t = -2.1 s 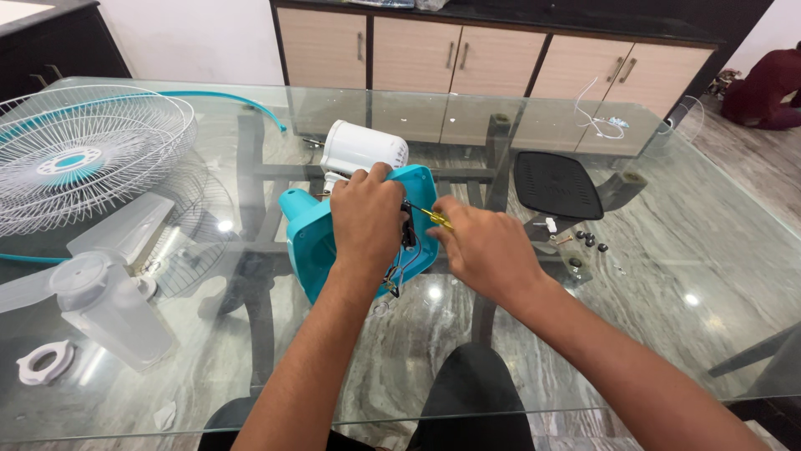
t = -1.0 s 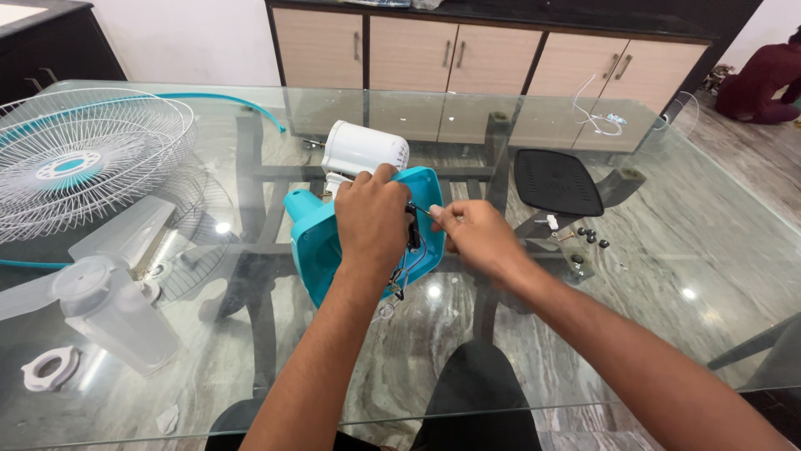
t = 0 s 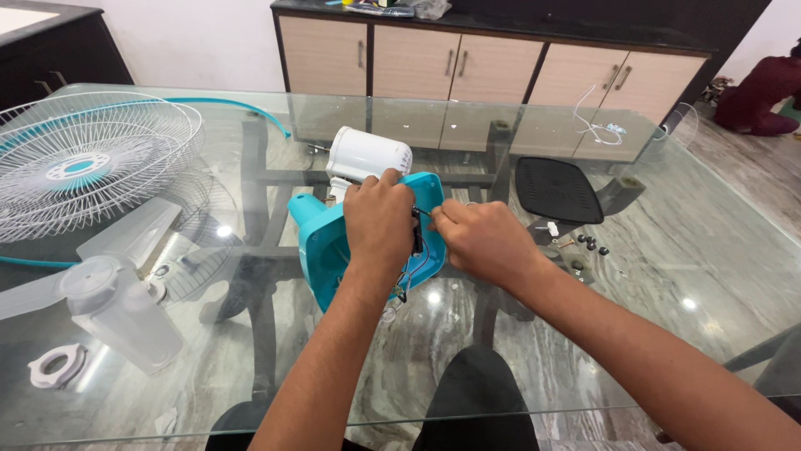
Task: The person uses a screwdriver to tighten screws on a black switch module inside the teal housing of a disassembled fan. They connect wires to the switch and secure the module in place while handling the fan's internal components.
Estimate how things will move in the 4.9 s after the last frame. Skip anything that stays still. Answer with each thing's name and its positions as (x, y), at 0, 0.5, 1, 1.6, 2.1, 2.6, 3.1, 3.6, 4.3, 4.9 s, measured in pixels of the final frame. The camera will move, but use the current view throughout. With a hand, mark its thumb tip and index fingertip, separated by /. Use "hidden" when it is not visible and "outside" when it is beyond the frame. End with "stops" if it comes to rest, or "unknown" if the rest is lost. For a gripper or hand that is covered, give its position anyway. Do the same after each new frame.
yellow-handled screwdriver: (443, 220) (450, 220) (439, 214) (436, 217) (436, 217) (435, 216) (435, 219) (437, 218) (447, 224) (598, 267)
right hand: (432, 234)/(440, 219) (436, 225)/(448, 209) (438, 226)/(445, 216) (437, 232)/(441, 217) (436, 234)/(440, 218) (435, 234)/(441, 219) (435, 235)/(441, 220) (434, 233)/(441, 219) (441, 221)/(447, 236) (574, 270)/(586, 270)

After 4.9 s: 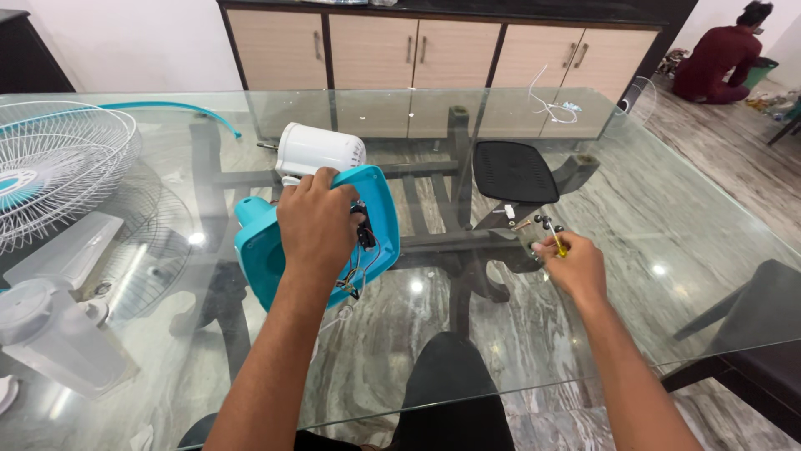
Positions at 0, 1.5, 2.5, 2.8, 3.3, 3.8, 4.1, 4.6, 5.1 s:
yellow-handled screwdriver: (558, 243) (413, 240) (405, 250) (400, 253) (398, 251) (397, 252) (393, 255) (391, 257) (388, 260)
left hand: (361, 220)/(354, 199) (369, 258)/(373, 242) (360, 259)/(360, 244) stops
right hand: (535, 248)/(547, 247) (386, 239)/(391, 231) (385, 256)/(384, 245) (382, 261)/(379, 248) stops

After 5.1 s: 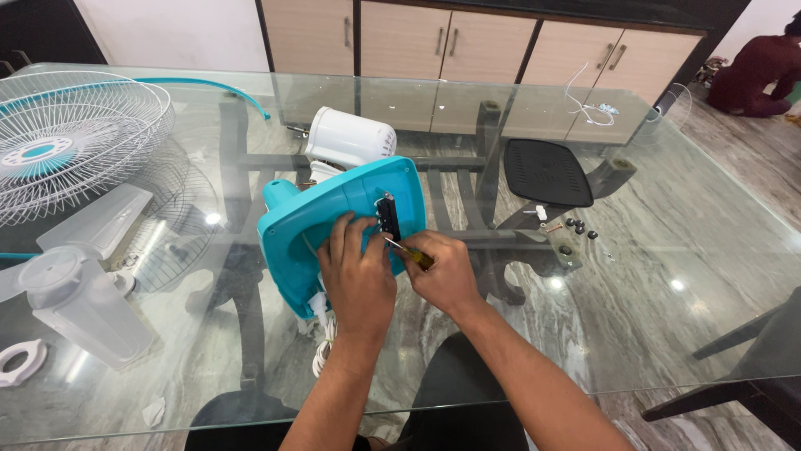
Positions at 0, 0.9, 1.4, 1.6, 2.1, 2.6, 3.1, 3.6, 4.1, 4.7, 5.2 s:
yellow-handled screwdriver: (414, 256) (434, 240) (439, 276) (434, 271) (432, 272) (430, 267) (430, 267) (427, 260) (422, 258) (426, 260) (420, 264)
right hand: (403, 254)/(402, 243) (411, 242)/(423, 225) (430, 278)/(427, 260) (430, 280)/(423, 261) (426, 276)/(419, 260) (418, 271)/(418, 256) (416, 269)/(416, 256) (415, 270)/(422, 257) (415, 259)/(425, 254) (411, 258)/(416, 253) (407, 268)/(406, 254)

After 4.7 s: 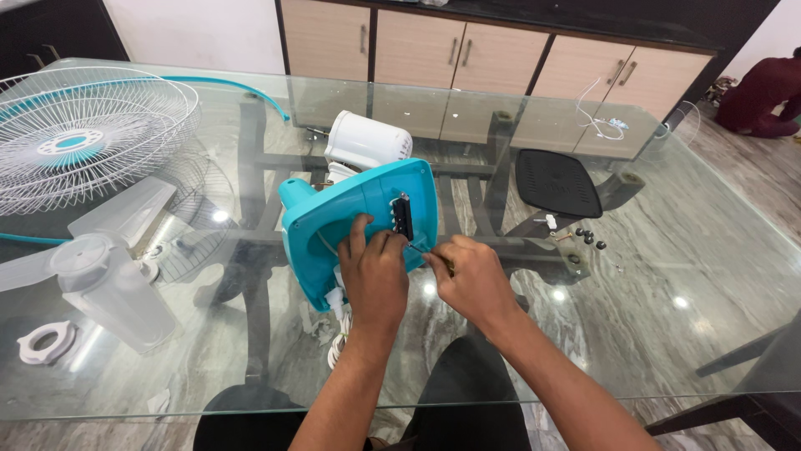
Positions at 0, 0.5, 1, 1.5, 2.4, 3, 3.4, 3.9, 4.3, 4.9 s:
left hand: (397, 249)/(401, 238) (398, 251)/(401, 238) (398, 248)/(401, 239) (398, 250)/(401, 240) (397, 251)/(401, 240) (396, 249)/(401, 238) (398, 242)/(399, 237) (423, 223)/(409, 201) (407, 225)/(376, 177) (397, 225)/(374, 183)

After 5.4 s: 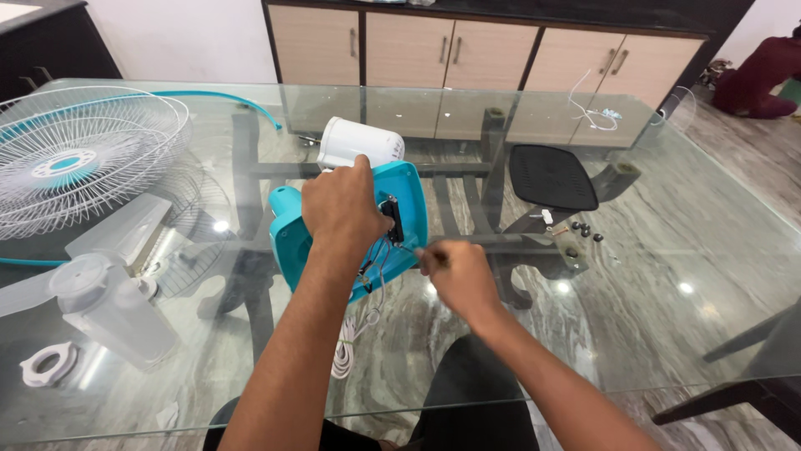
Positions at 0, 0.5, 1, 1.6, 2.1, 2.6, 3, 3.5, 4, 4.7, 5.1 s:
right hand: (421, 252)/(426, 257) (418, 268)/(419, 260) (414, 266)/(424, 256) (413, 261)/(421, 256) (417, 251)/(416, 263) (415, 255)/(419, 259) (411, 265)/(414, 256) (411, 263)/(421, 262) (417, 250)/(415, 260) (411, 262)/(415, 256) (412, 263)/(411, 253)

